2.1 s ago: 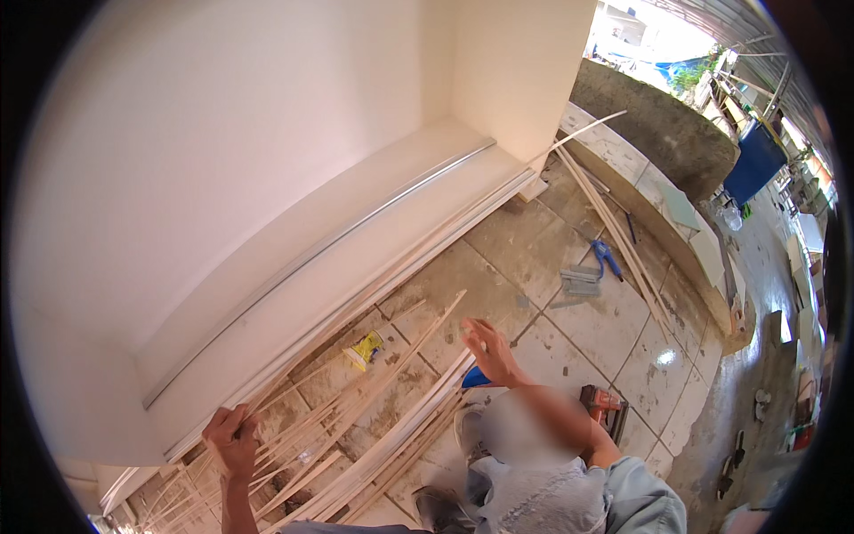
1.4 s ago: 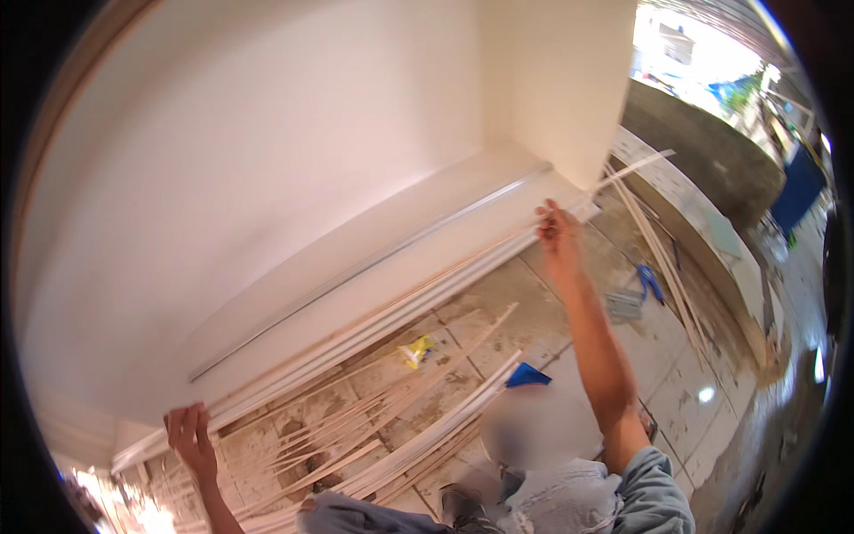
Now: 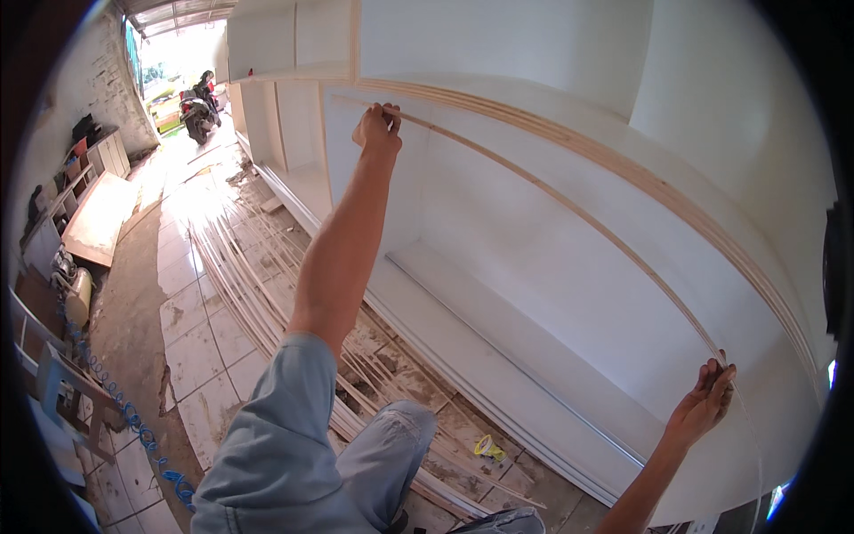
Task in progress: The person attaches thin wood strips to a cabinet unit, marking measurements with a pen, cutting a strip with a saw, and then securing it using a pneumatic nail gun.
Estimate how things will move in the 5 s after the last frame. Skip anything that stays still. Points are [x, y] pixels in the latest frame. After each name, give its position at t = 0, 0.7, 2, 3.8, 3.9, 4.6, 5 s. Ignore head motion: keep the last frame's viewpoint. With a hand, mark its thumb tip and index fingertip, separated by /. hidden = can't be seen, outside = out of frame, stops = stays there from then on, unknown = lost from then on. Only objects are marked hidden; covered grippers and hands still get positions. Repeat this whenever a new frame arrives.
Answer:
long thin wood strip: [567, 203] [525, 163] [564, 146] [636, 222] [632, 217] [665, 236] [735, 315]
left hand: [375, 104]/[380, 105] [370, 92]/[373, 91] [369, 90]/[373, 90] [350, 98]/[355, 93] [357, 97]/[362, 92] [525, 166]/[533, 160] [712, 283]/[712, 276]
right hand: [730, 373]/[725, 362] [720, 358]/[714, 351] [770, 323]/[767, 306] [743, 300]/[737, 292] [748, 314]/[743, 305] [760, 330]/[757, 315] [733, 303]/[729, 300]

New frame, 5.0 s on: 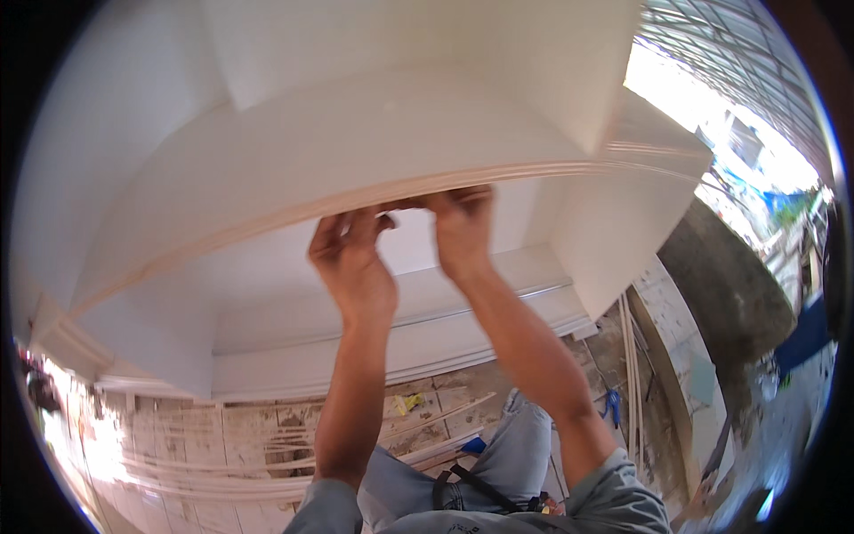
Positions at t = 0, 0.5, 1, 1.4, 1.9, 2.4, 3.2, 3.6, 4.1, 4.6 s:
long thin wood strip: [434, 187] [512, 165] [518, 164] [574, 161] [589, 154] [578, 150] [560, 155] [519, 150] [577, 137] [578, 116]
left hand: [366, 196]/[365, 185] [325, 204]/[320, 191] [302, 203]/[304, 190] [298, 202]/[303, 192] [288, 200]/[292, 192] [285, 202]/[289, 191] [292, 201]/[300, 191] [287, 195]/[296, 184] [268, 200]/[274, 176] [246, 197]/[236, 178]
right hand: [423, 175]/[415, 178] [395, 183]/[390, 175] [519, 164]/[504, 174] [680, 174]/[671, 169] [689, 160]/[679, 154] [690, 154]/[680, 147] [691, 154]/[682, 150] [696, 148]/[691, 147] [692, 146]/[686, 144] [695, 149]/[682, 148]

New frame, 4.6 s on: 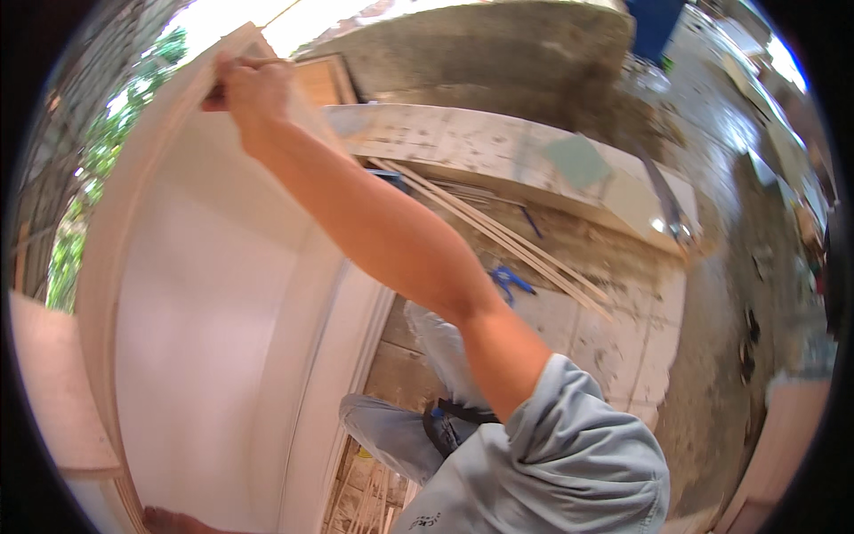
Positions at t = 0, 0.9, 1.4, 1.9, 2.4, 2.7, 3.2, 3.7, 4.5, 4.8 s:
long thin wood strip: [123, 240] [145, 200] [151, 181] [134, 169] [166, 134] [179, 134] stops
blue pen: [531, 222] [531, 222] [531, 222] [531, 222] [531, 222] [523, 220] [375, 59] [311, 47] [299, 57] [298, 54]
left hand: [152, 516]/[140, 509] [187, 161]/[186, 116] [170, 160]/[205, 91] [151, 167]/[197, 95] [151, 169]/[188, 108] [170, 163]/[211, 93] [167, 169]/[210, 95] [159, 175]/[206, 98] stops
right hand: [227, 56]/[215, 79] [217, 64]/[202, 86] [215, 70]/[201, 91] [366, 133]/[350, 141] [532, 238]/[534, 235] [530, 239]/[530, 236] [335, 71]/[336, 60] [277, 51]/[270, 40] stops

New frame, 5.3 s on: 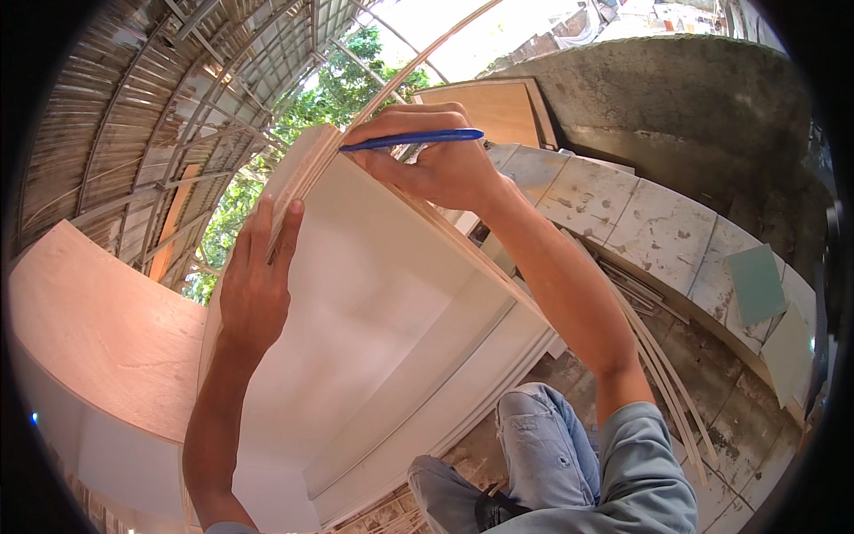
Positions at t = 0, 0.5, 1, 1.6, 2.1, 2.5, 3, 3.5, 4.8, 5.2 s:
long thin wood strip: [275, 238] [279, 220] [451, 330] [567, 393] [595, 417] [568, 427] [576, 418] [595, 422] [617, 425] [602, 411]
blue pen: [412, 139] [573, 202] [659, 432] [668, 457] stops
orange pneumatic nail gun: hidden hidden outside outside outside outside [648, 471] [634, 432] [632, 446] [632, 446]
left hand: [262, 263]/[298, 201] [259, 255]/[300, 194] [375, 354]/[414, 306] [538, 415]/[566, 395] [592, 429]/[614, 402] [555, 443]/[578, 415] [555, 438]/[583, 410] [588, 430]/[604, 416] [620, 424]/[620, 426] [604, 414]/[605, 409]
right hand: [363, 164]/[351, 143] [527, 214]/[522, 210] [645, 437]/[647, 439] [652, 468]/[655, 473] outside outside [625, 492]/[642, 487] [616, 461]/[633, 447] unknown

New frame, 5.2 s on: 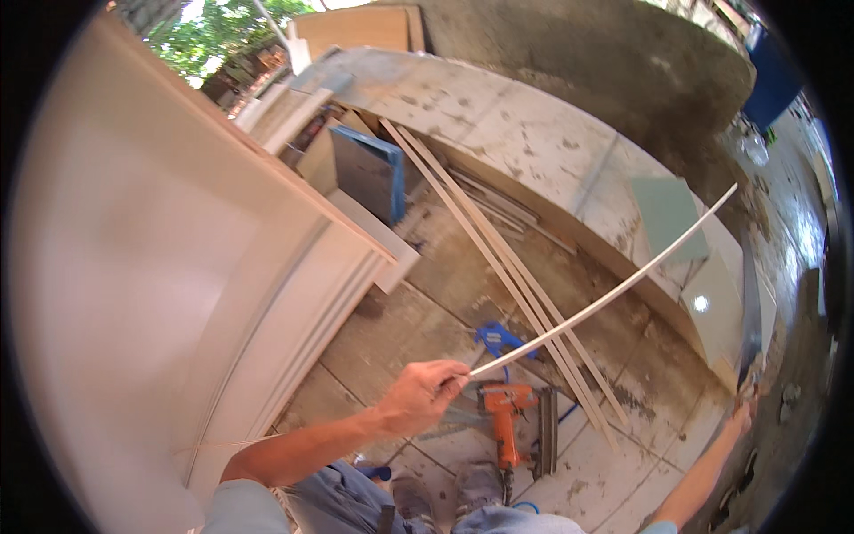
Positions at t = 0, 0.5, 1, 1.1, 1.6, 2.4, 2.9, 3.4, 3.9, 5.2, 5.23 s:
long thin wood strip: [462, 376] [404, 413] hidden hidden hidden hidden hidden hidden hidden hidden hidden
hand saw with wooden handle: [750, 320] [766, 403] hidden hidden hidden hidden hidden hidden hidden hidden hidden
left hand: [466, 382]/[467, 373] [451, 409]/[455, 372] unknown
right hand: [730, 389]/[746, 385] [699, 452]/[724, 443] unknown

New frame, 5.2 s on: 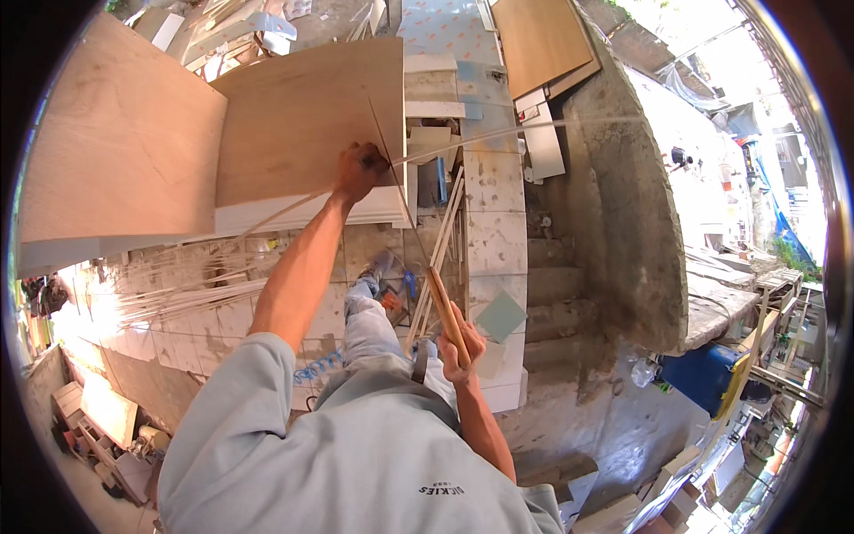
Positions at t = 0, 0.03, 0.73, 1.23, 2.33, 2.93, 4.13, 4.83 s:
long thin wood strip: [328, 191] [327, 191] [326, 192] [325, 192] [301, 202] [282, 209] [202, 290] [189, 326]
hand saw with wooden handle: [420, 247] [419, 248] [421, 260] [422, 256] [425, 284] [479, 309] [394, 352] [365, 367]
left hand: [383, 164]/[379, 162] [383, 163]/[379, 162] [385, 168]/[380, 168] [382, 169]/[379, 170] [380, 169]/[377, 170] [387, 176]/[392, 172] [287, 283]/[294, 280] [243, 333]/[247, 329]
right hand: [441, 343]/[452, 310] [441, 344]/[453, 311] [445, 361]/[457, 328] [446, 360]/[458, 328] [451, 390]/[462, 358] [498, 421]/[494, 400] [372, 407]/[360, 408] [340, 389]/[353, 385]

